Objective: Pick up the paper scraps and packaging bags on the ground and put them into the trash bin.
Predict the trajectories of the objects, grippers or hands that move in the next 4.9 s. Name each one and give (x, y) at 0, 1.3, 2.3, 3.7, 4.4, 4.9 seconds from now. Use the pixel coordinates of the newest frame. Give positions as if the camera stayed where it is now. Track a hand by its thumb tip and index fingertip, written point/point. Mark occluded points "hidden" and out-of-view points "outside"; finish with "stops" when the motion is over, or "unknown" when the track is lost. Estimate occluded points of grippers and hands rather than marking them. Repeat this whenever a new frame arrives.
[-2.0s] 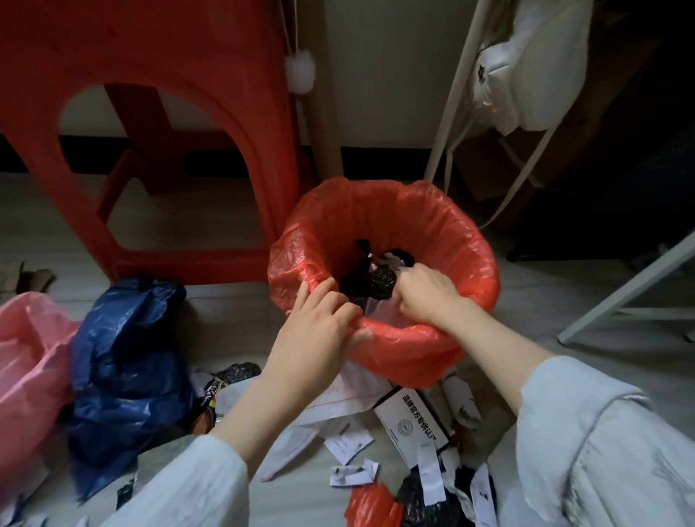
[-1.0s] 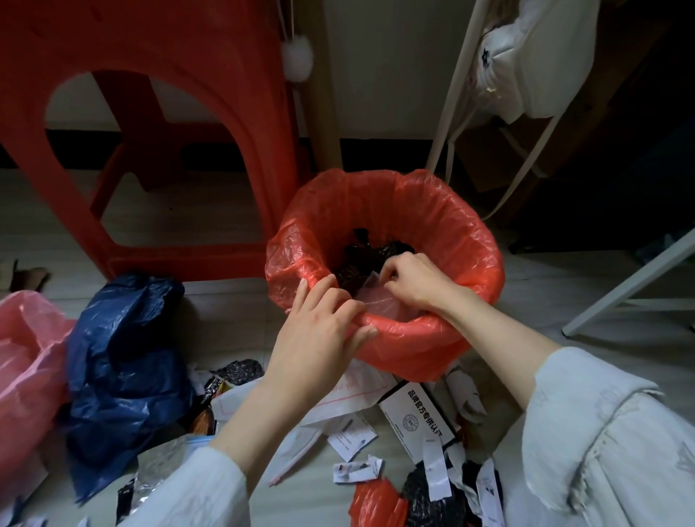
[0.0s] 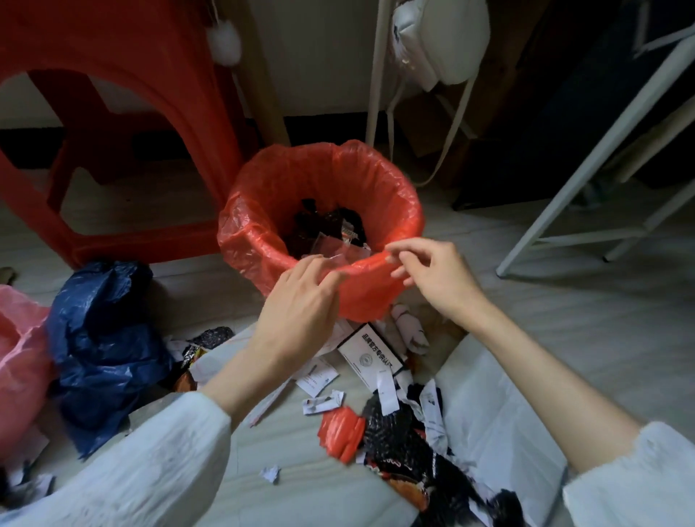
white padded mailer: (502, 424) (514, 402) (578, 264) hidden hidden hidden
torn white paper strips: (430, 413) (409, 433) (382, 208) hidden hidden hidden
left hand: (336, 290)/(342, 278) (394, 398)/(407, 396) (352, 201)/(362, 187) (302, 315)/(318, 155) (202, 271)/(207, 208) (230, 267)/(263, 295)
right hand: (403, 252)/(382, 247) (456, 425)/(467, 384) (507, 263)/(500, 245) (537, 207)/(606, 180) (551, 275)/(545, 205) (518, 245)/(511, 265)

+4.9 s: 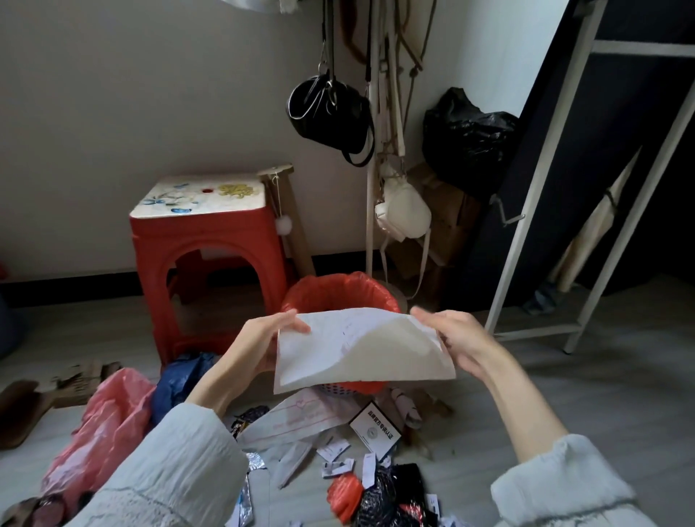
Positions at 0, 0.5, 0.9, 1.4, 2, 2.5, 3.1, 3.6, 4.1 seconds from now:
white padded mailer: (364, 348) (359, 336) (364, 315) (363, 322) (358, 338) (356, 345) (352, 290) (351, 327) (346, 347)
left hand: (305, 321)/(314, 332) (317, 319)/(302, 284) (339, 309)/(334, 287) (348, 343)/(365, 315) (342, 335)/(358, 315) (346, 349)/(339, 300) (334, 299)/(337, 280) (327, 343)/(324, 350) (327, 347)/(324, 352)
right hand: (408, 314)/(418, 327) (402, 328)/(436, 295) (344, 329)/(384, 283) (354, 334)/(371, 282) (343, 363)/(366, 278) (348, 343)/(359, 326) (362, 294)/(363, 281) (356, 317)/(345, 319) (349, 345)/(341, 331)

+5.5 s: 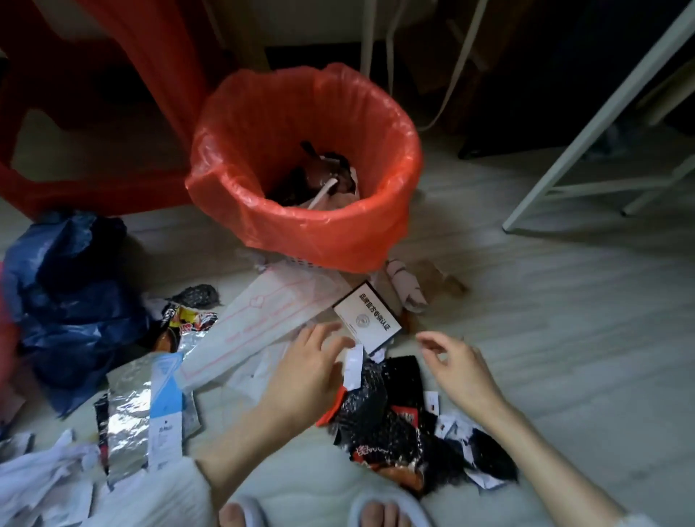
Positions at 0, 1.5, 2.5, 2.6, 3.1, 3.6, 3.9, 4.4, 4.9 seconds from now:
black bubble wrap and red plastic bunch: (353, 400) (340, 283) (309, 197) stops
black bubble wrap piece: (393, 437) (413, 257) (358, 185) (358, 185) (358, 185) (358, 185) (358, 185) (358, 185) hidden
black noodle packet: (402, 411) (402, 411) (402, 411) (402, 411) (391, 420) (364, 409) (371, 376) (380, 304) (272, 83)
black bubble wrap strip with paper: (472, 456) (472, 456) (472, 456) (472, 456) (448, 456) (413, 442) (427, 399) (473, 300) (397, 61)
left hand: (337, 362)/(352, 340) (319, 291)/(343, 262) (338, 292)/(361, 278) (347, 352)/(364, 332) (383, 456)/(394, 385) (324, 428)/(340, 399) (339, 368)/(345, 350) (345, 312)/(364, 291) (256, 141)/(259, 109)
right hand: (421, 349)/(412, 333) (425, 285)/(430, 262) (424, 310)/(416, 305) (436, 370)/(429, 363) (428, 447)/(450, 401) (414, 447)/(410, 426) (439, 393)/(434, 378) (470, 298)/(473, 284) (411, 116)/(408, 119)

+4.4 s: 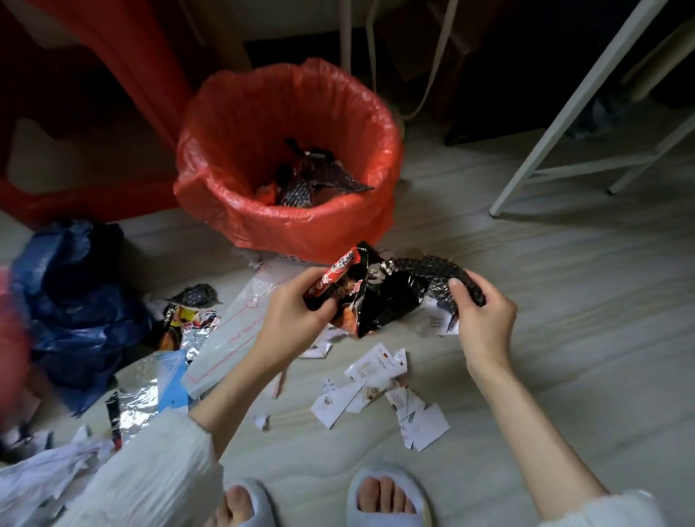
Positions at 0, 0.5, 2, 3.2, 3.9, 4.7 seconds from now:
black noodle packet: (358, 290) (240, 95) (306, 115) (298, 163) (306, 168) (325, 182)
black bubble wrap strip with paper: (440, 283) (352, 98) (317, 148) (296, 196) (307, 193) (295, 185)
left hand: (331, 299)/(347, 279) (231, 141)/(231, 110) (266, 160)/(262, 150) (257, 190)/(255, 202) (263, 189)/(266, 202) (326, 404)/(369, 361)
right hand: (451, 279)/(455, 266) (382, 107)/(381, 109) (336, 89)/(316, 71) (313, 207)/(318, 190) (331, 186)/(331, 189) (407, 405)/(427, 373)

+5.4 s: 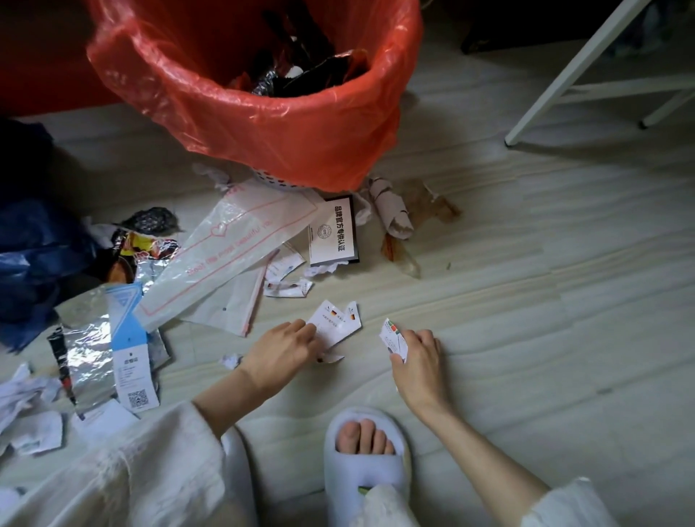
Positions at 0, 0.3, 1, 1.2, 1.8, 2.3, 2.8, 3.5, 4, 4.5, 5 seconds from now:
white paper tag scraps: (320, 335) (327, 319) (274, 50) (258, 71) (258, 71) (258, 71) (258, 71) hidden hidden hidden hidden
bunch of torn white tags: (395, 339) (416, 298) outside (299, 59) (299, 59) (299, 59) (299, 59) hidden hidden hidden hidden
white printed paper tag: (339, 321) (342, 294) (322, 273) (322, 273) (322, 273) (311, 297) (303, 301) (289, 32) (240, 83) stops
brown tape scrap: (426, 206) (426, 206) (426, 206) (426, 206) (426, 206) (403, 262) (395, 282) outside (288, 34) stops
black-edged white printed card: (332, 230) (332, 230) (332, 230) (332, 230) (332, 230) (332, 230) (332, 230) (332, 230) (332, 230) (336, 232) (312, 282)
rolled crumpled white paper: (391, 208) (391, 208) (391, 208) (391, 208) (391, 208) (391, 208) (391, 208) (391, 208) (391, 208) (376, 196) (366, 274)
left hand: (302, 351)/(308, 356) (327, 313)/(329, 310) outside/(238, 24) (236, 3)/outside (337, 372)/(352, 309) (299, 336)/(311, 326) (289, 314)/(288, 304) (244, 17)/(253, 9) (243, 102)/(262, 62) (324, 292)/(344, 244) (315, 313)/(309, 304)
right hand: (397, 352)/(398, 332) (411, 306)/(409, 303) outside (352, 11)/outside (400, 260)/(414, 233) (373, 337)/(380, 315) (378, 313)/(371, 305) (404, 9)/outside (403, 69)/(389, 16) (368, 211)/(363, 195) (377, 299)/(366, 291)

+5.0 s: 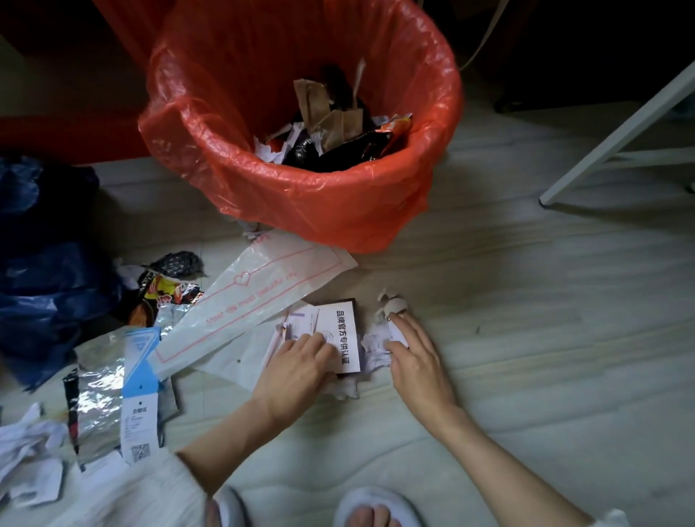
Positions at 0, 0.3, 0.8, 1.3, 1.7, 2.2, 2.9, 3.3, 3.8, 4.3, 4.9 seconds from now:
black-edged white printed card: (331, 337) (335, 338) (346, 319) (307, 94) (280, 128) stops
rolled crumpled white paper: (388, 329) (401, 357) (444, 302) (429, 110) (338, 139) stops
tiny brownish scrap: hidden hidden (431, 405) (431, 405) (431, 405) (431, 405) (416, 416) (416, 399) (404, 390) (402, 388) (365, 134)
translucent bag with red print: (252, 299) (252, 299) (252, 299) (252, 299) (252, 299) (252, 299) (252, 299) (252, 299) (260, 294) (301, 310) (271, 294)
left hand: (332, 374)/(326, 362) (328, 370)/(348, 303) (356, 357)/(351, 291) (355, 153)/(300, 71) (317, 114)/(297, 73) (286, 377)/(313, 336) (265, 415)/(299, 360) (302, 366)/(280, 315) (244, 358)/(260, 335) (289, 375)/(296, 368) (234, 316)/(263, 299)
right hand: (399, 360)/(387, 350) (426, 369)/(420, 318) (424, 320)/(452, 282) (412, 105)/(446, 51) (411, 53)/(409, 35) (472, 346)/(482, 320) (417, 414)/(412, 395) (405, 394)/(414, 374) (406, 382)/(405, 384) (389, 359)/(395, 362) (332, 169)/(354, 140)

